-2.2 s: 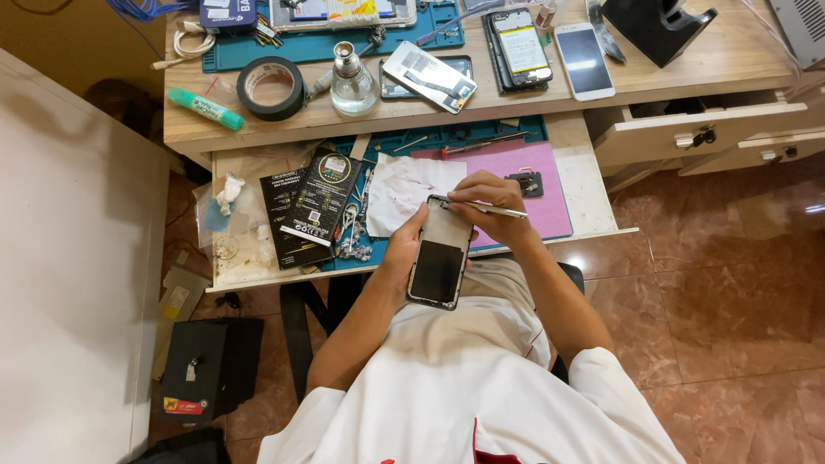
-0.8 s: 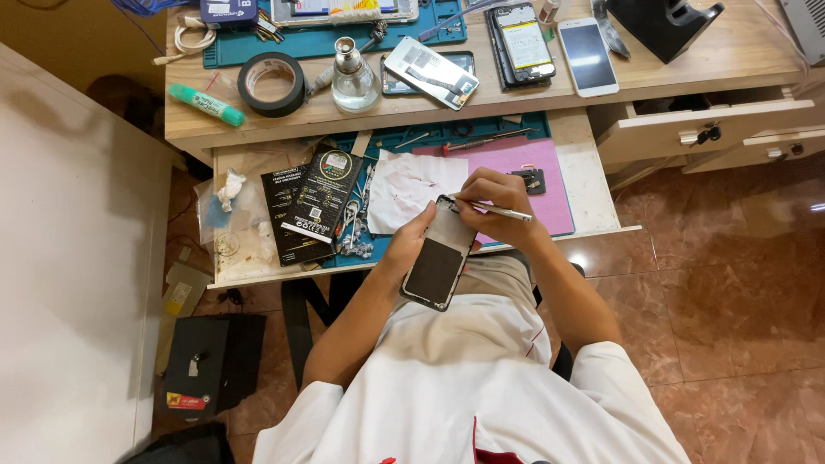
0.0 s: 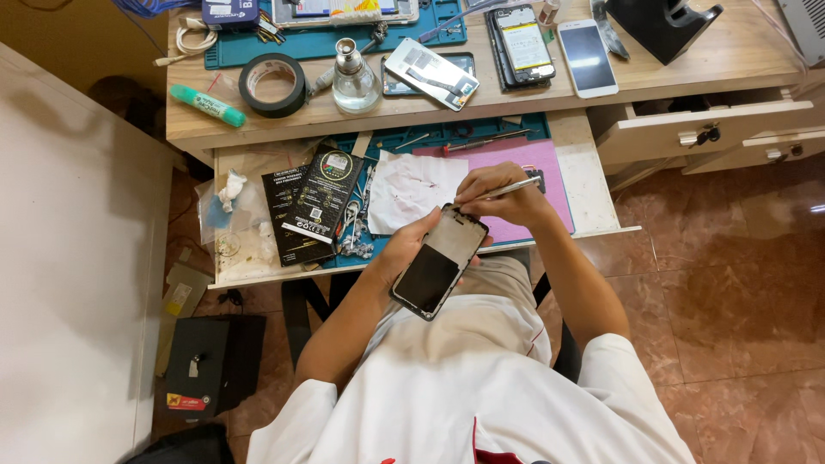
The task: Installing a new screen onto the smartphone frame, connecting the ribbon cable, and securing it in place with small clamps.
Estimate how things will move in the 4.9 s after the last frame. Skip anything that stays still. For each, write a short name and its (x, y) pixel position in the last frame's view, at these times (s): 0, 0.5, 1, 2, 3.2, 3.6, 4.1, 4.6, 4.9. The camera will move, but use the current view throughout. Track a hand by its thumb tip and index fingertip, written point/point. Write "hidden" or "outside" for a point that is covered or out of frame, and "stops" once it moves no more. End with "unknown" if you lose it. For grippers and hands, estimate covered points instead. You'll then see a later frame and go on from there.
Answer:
smartphone frame with silver and black plate: (440, 262) (407, 198) (385, 187) (383, 193) (384, 192) (397, 200) (387, 205) (399, 216) (401, 218)
silver precision knife: (500, 191) (501, 198) (483, 221) (476, 233) (476, 233) (465, 219) (484, 227) stops
left hand: (444, 210)/(482, 232) (358, 179)/(384, 151) (330, 183)/(347, 152) (330, 191)/(339, 160) (328, 190)/(339, 156) (348, 193)/(363, 163) (374, 216)/(365, 172) (421, 218)/(397, 196) (426, 219)/(398, 198)
right hand: (460, 217)/(462, 212) (463, 193)/(470, 186) (451, 212)/(457, 204) (451, 213)/(454, 215) (445, 217)/(448, 218) (433, 207)/(437, 206) (456, 213)/(459, 204) (462, 207)/(466, 204) (459, 206)/(463, 202)

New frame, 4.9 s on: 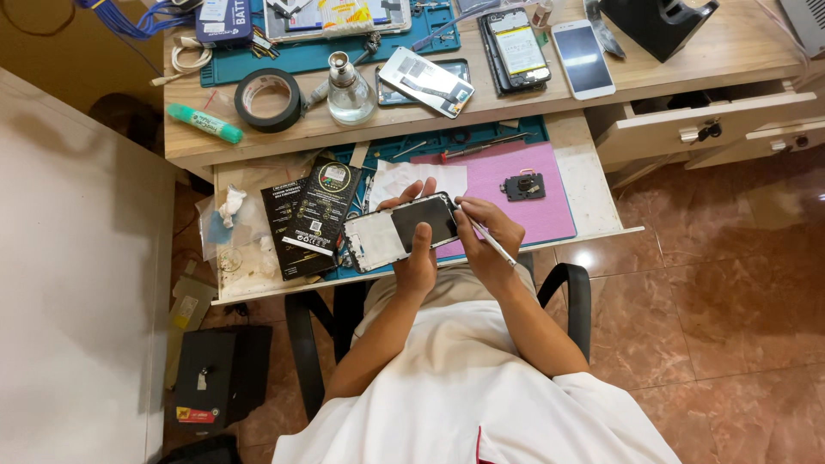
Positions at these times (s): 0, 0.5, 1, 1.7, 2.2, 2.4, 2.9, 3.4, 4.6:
smartphone frame with silver and black plate: (401, 231) (402, 232) (402, 227) (389, 213) (408, 222) (419, 226) (436, 236) (436, 241) (407, 212)
silver precision knife: (487, 237) (486, 232) (498, 223) (477, 254) (469, 249) (466, 240) (465, 225) (482, 208) (479, 241)
left hand: (426, 232)/(398, 210) (423, 232)/(398, 209) (400, 226)/(409, 205) (332, 213)/(389, 179) (360, 213)/(419, 191) (373, 215)/(430, 196) (393, 220)/(437, 201) (397, 221)/(448, 209) (360, 205)/(419, 180)
right hand: (459, 217)/(463, 213) (457, 215)/(460, 210) (458, 227)/(460, 218) (447, 238)/(453, 237) (439, 229)/(444, 233) (437, 221)/(443, 223) (435, 201)/(437, 204) (448, 205)/(449, 203) (445, 224)/(447, 231)

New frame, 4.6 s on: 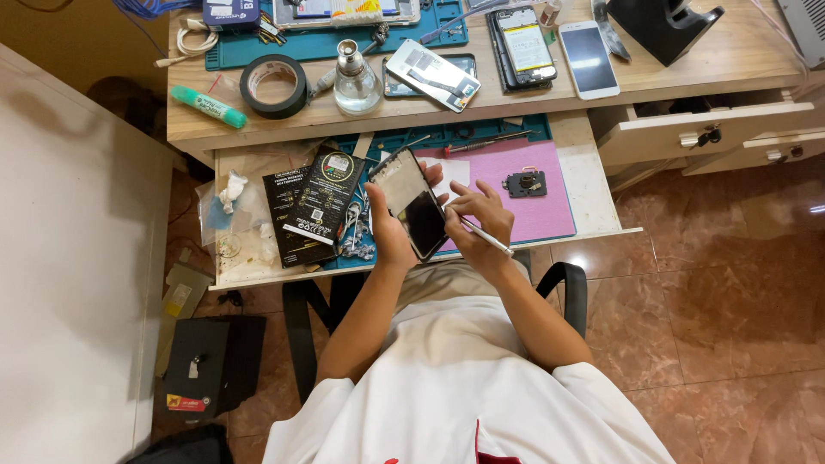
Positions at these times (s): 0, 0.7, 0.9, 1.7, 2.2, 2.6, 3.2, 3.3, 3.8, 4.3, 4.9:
smartphone frame with silver and black plate: (410, 202) (386, 192) (387, 195) (385, 196) (387, 197) (389, 198) (399, 202) (397, 200) (357, 199) (253, 208) (245, 223)
silver precision knife: (481, 233) (484, 244) (483, 244) (470, 239) (469, 239) (470, 241) (470, 236) (469, 234) (495, 191) (449, 179) (471, 177)
black screen protector box: (324, 196) (324, 196) (324, 196) (324, 196) (324, 196) (324, 196) (324, 196) (324, 196) (324, 196) (324, 196) (285, 217)
left hand: (364, 193)/(423, 171) (334, 179)/(392, 161) (335, 181)/(392, 162) (338, 179)/(396, 163) (338, 181)/(397, 165) (340, 181)/(397, 166) (349, 186)/(410, 170) (345, 186)/(411, 169) (308, 189)/(365, 170) (195, 216)/(247, 176) (183, 234)/(236, 189)
right hand: (447, 216)/(450, 223) (448, 234)/(453, 230) (448, 231)/(451, 229) (438, 225)/(441, 225) (438, 225)/(440, 227) (439, 225)/(441, 228) (440, 218)/(443, 221) (438, 216)/(441, 219) (484, 199)/(485, 191) (469, 199)/(479, 193) (333, 192)/(312, 193)

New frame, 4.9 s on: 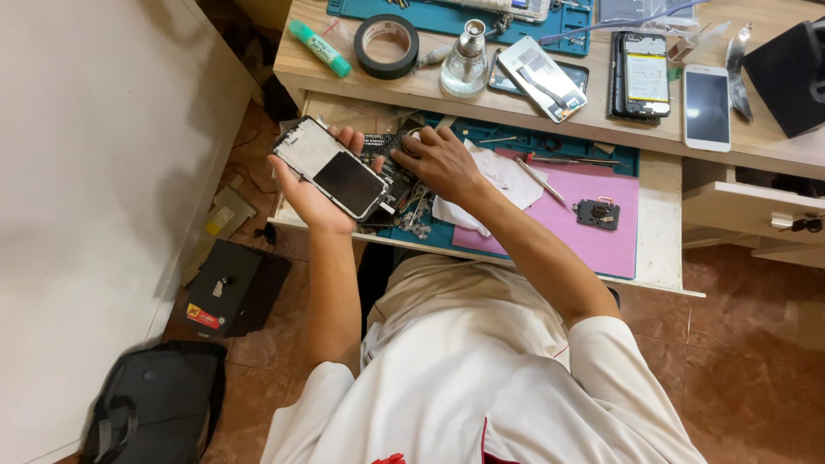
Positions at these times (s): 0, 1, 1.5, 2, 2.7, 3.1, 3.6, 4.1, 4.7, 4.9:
smartphone frame with silver and black plate: (330, 169) (336, 180) (389, 157) (447, 161) (443, 154) (431, 138) (428, 126) (429, 122) (439, 123) (423, 108)
wooden brush with red tip: hidden (414, 155) (495, 125) (529, 133) (516, 134) (493, 165) (487, 170) (508, 153) (500, 119) (468, 167)
black screen protector box: (391, 174) (375, 165) (362, 171) stops
left hand: (274, 162)/(332, 135) (284, 173)/(340, 151) (346, 134)/(406, 130) (422, 135)/(468, 142) (417, 130)/(462, 130) (398, 117)/(451, 107) (393, 107)/(446, 98) (390, 102)/(447, 91) (410, 106)/(451, 93) (385, 93)/(446, 80)
right hand: (413, 164)/(394, 159) (408, 173)/(407, 175) (490, 134)/(490, 127) (525, 142)/(538, 139) (505, 148)/(515, 139) (485, 168)/(487, 169) (480, 176)/(481, 178) (510, 162)/(513, 149) (497, 127)/(493, 113) (463, 170)/(460, 172)

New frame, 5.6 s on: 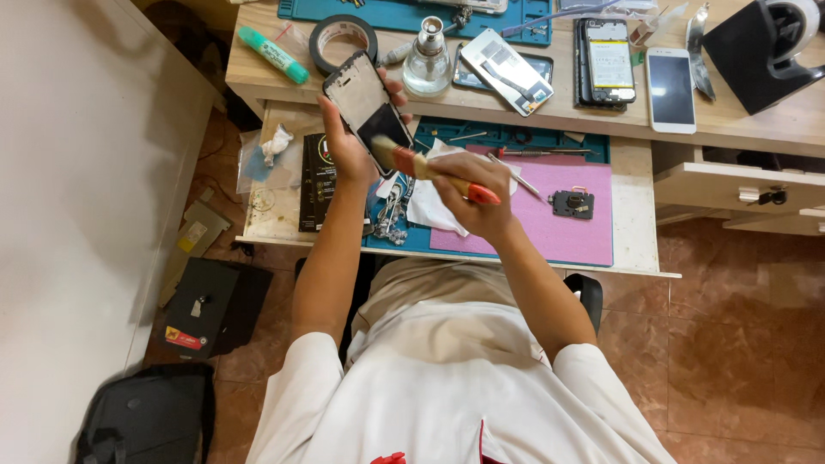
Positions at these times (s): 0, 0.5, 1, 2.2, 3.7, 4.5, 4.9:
smartphone frame with silver and black plate: (367, 112) (359, 118) (361, 124) (390, 139) (380, 124) (361, 124) (362, 122)
wooden brush with red tip: (433, 171) (451, 186) (466, 157) (458, 132) (427, 179) (438, 182) (439, 180)
left hand: (321, 107)/(383, 81) (305, 112)/(371, 85) (310, 115)/(376, 88) (353, 115)/(401, 100) (337, 107)/(402, 94) (309, 114)/(374, 92) (313, 115)/(375, 90)
right hand: (438, 185)/(433, 174) (450, 192)/(449, 192) (464, 162)/(465, 159) (453, 148)/(451, 133) (425, 180)/(421, 185) (437, 189)/(433, 188) (437, 188)/(437, 190)

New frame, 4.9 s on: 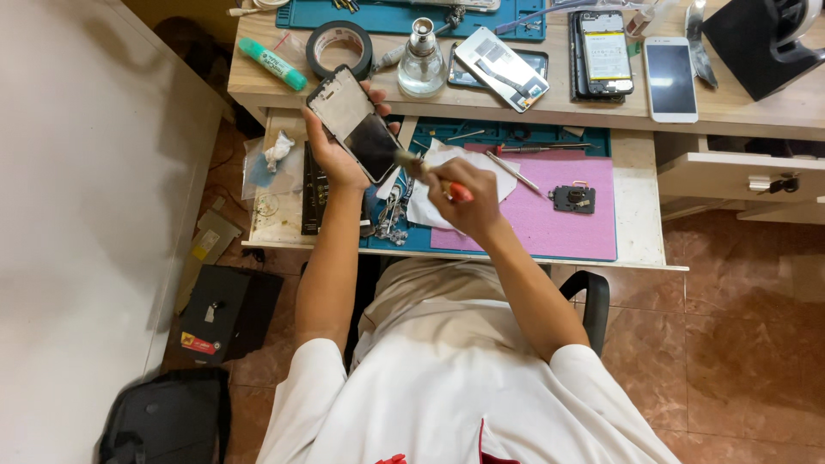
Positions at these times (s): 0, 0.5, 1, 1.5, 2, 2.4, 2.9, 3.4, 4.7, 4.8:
smartphone frame with silver and black plate: (355, 124) (358, 129) (396, 156) (397, 158) (385, 157) (358, 135) stops
wooden brush with red tip: (433, 178) (430, 186) (414, 138) (419, 139) (439, 115) (428, 182) (430, 162) (442, 150) (448, 172) (436, 183)
left hand: (305, 119)/(366, 92) (306, 121)/(371, 97) (356, 132)/(398, 121) (357, 133)/(398, 122) (344, 139)/(405, 127) (308, 123)/(375, 101) (310, 127)/(375, 103) (310, 125)/(348, 98) (305, 131)/(365, 104) (307, 131)/(367, 104)
right hand: (431, 186)/(431, 188) (423, 193)/(431, 187) (406, 154)/(406, 143) (408, 143)/(408, 142) (436, 117)/(444, 112) (420, 186)/(426, 190) (426, 176)/(424, 173) (441, 156)/(434, 153) (442, 179)/(447, 175) (428, 190)/(433, 186)

